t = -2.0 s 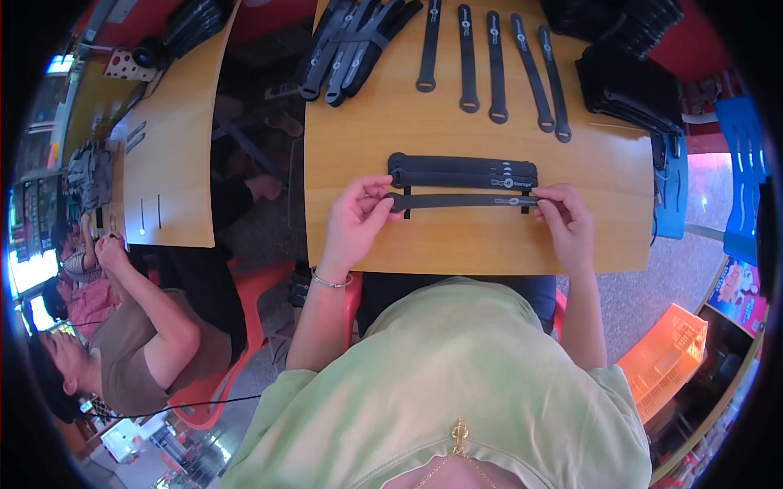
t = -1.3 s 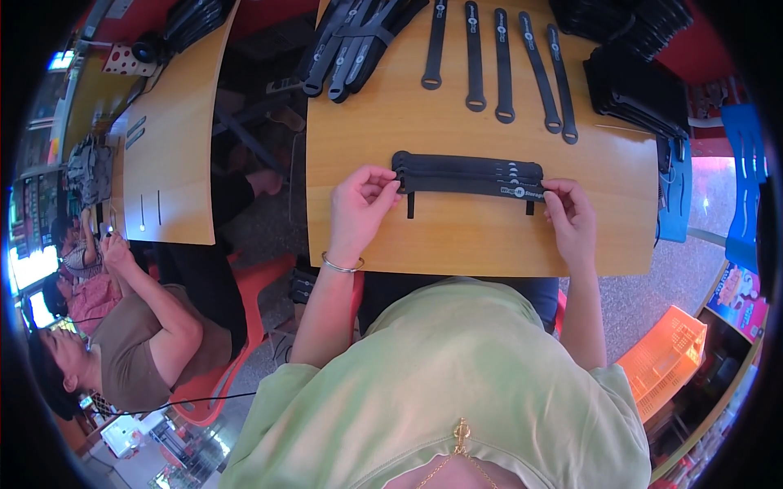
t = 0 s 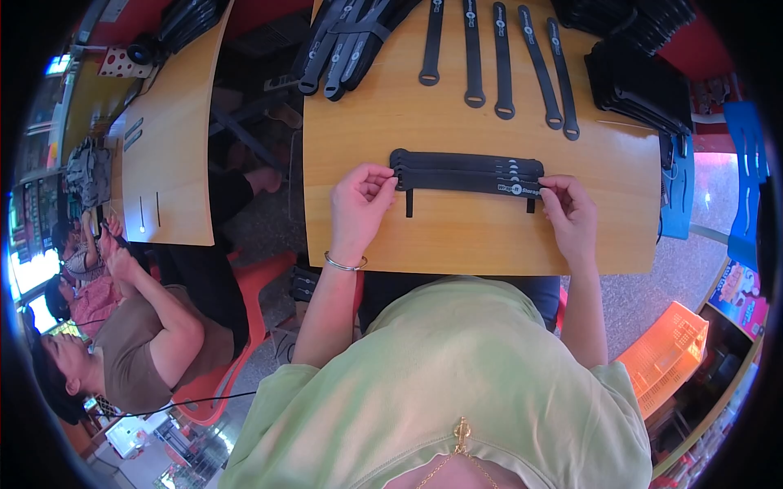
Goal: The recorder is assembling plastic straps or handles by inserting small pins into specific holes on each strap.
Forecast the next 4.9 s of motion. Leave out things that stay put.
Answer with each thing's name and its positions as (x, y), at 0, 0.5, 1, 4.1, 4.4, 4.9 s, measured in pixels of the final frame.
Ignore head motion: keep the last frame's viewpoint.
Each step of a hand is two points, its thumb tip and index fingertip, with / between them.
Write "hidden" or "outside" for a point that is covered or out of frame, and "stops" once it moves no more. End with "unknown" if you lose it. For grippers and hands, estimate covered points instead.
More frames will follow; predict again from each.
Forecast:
right hand: (547, 188)/(547, 179) (546, 188)/(546, 178) (544, 187)/(547, 175) (540, 187)/(553, 167) (542, 186)/(559, 161) (551, 183)/(563, 162)

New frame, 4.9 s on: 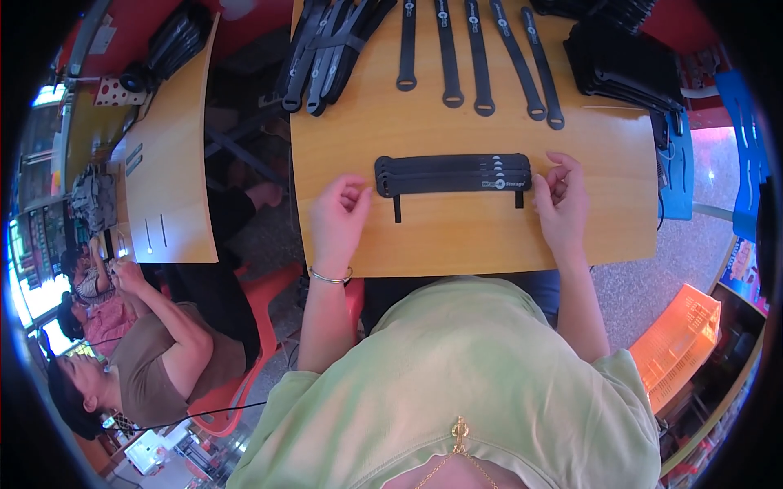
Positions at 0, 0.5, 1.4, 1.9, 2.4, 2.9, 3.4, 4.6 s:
black strap with white logo: (409, 40) (406, 35) (403, 55) (374, 68) (378, 97) (458, 186) (458, 211) (459, 204)
black strap with white logo: (447, 50) (447, 50) (436, 56) (395, 71) (415, 129) (495, 173) (626, 173) (623, 175)
left hand: (373, 187)/(367, 182) (418, 73)/(397, 47) (409, 87)/(398, 82) (377, 117)/(372, 108) (381, 146)/(390, 142) (369, 206)/(369, 194) (362, 228)/(366, 215) (388, 208)/(392, 191)
right hand: (540, 176)/(550, 154) (537, 177)/(547, 159) (459, 75)/(465, 50) (403, 70)/(404, 41) (406, 83)/(379, 72) (557, 186)/(541, 156) (629, 180)/(633, 153) (544, 201)/(533, 187)

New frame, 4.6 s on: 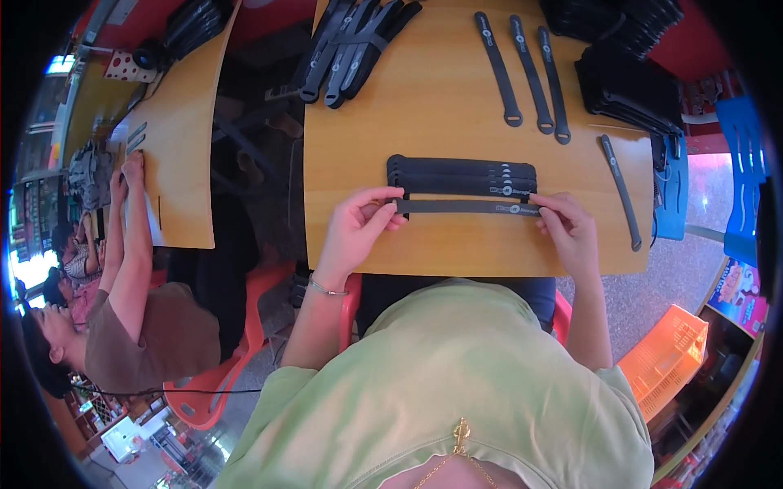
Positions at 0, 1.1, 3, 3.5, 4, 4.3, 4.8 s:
right hand: (546, 209)/(537, 196) (543, 201)/(547, 183) (541, 198)/(549, 181) stops

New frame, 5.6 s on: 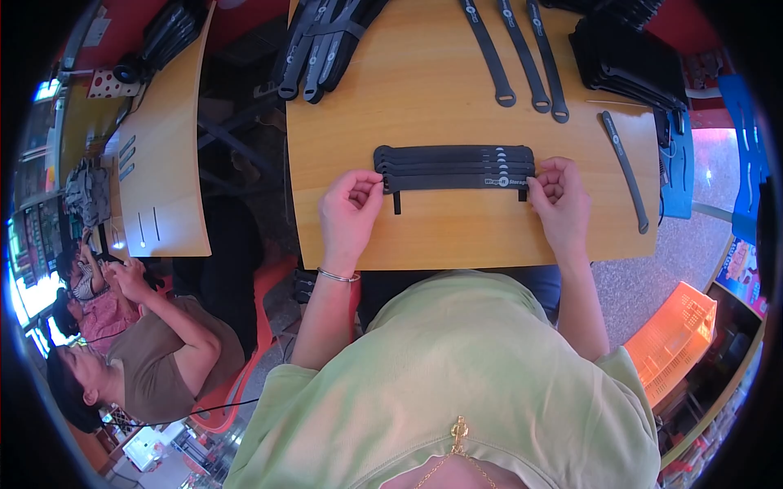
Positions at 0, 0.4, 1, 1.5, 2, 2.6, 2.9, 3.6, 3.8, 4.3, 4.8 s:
black strap with white logo: (628, 170) (628, 170) (628, 170) (629, 172) (629, 185) (533, 223) (495, 211) (461, 196) (461, 191) stops
left hand: (382, 183)/(381, 177) (381, 183)/(380, 177) (382, 181)/(380, 176) (371, 179)/(368, 175) (382, 190)/(377, 182) (461, 231)/(459, 219) (423, 222)/(421, 214) (386, 198)/(386, 189) (385, 192)/(381, 185) stops
right hand: (535, 178)/(545, 164) (535, 178)/(546, 164) (536, 176)/(558, 146) (634, 178)/(647, 167) (622, 196)/(628, 186) (529, 219)/(535, 209) (562, 203)/(564, 195) (544, 198)/(539, 184) (543, 198)/(541, 180) (541, 191)/(547, 186) (539, 189)/(545, 184)

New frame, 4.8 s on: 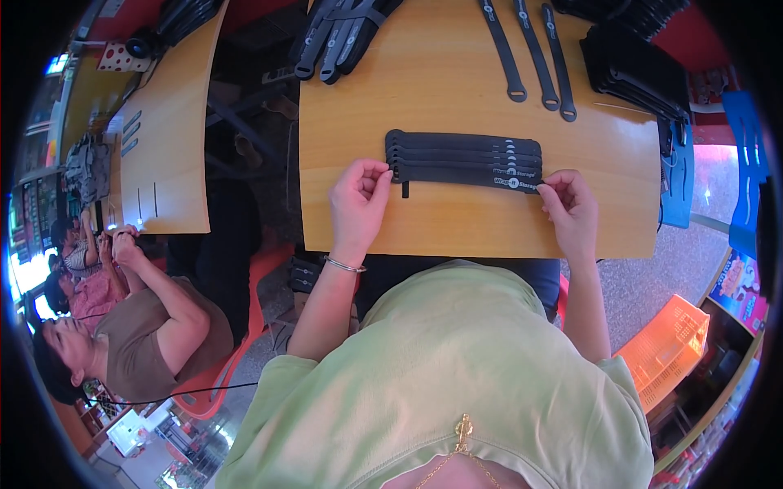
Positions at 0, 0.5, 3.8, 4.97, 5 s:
right hand: (545, 183)/(550, 179) (545, 183)/(550, 179) (539, 179)/(555, 164) (503, 45)/(512, 27) (500, 45)/(508, 28)

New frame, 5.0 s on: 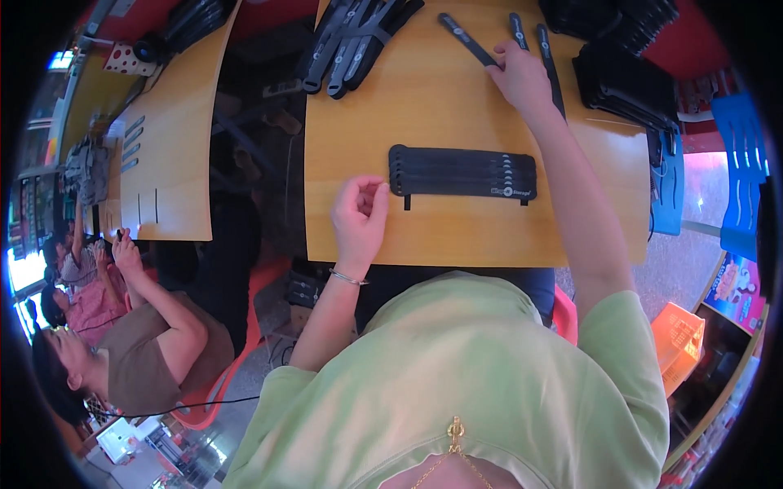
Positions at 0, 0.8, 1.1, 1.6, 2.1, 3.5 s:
black strap with white logo: (487, 60) (494, 202) (471, 213) (465, 199) stops
left hand: (388, 184)/(382, 180) (421, 211)/(421, 203) (402, 215)/(404, 207) (394, 202)/(395, 191) (393, 193)/(389, 190) (393, 190)/(390, 187)
right hand: (498, 64)/(506, 48) (507, 197)/(510, 186) (541, 214)/(543, 204) (541, 206)/(538, 197) (541, 204)/(546, 195) (539, 200)/(544, 191)

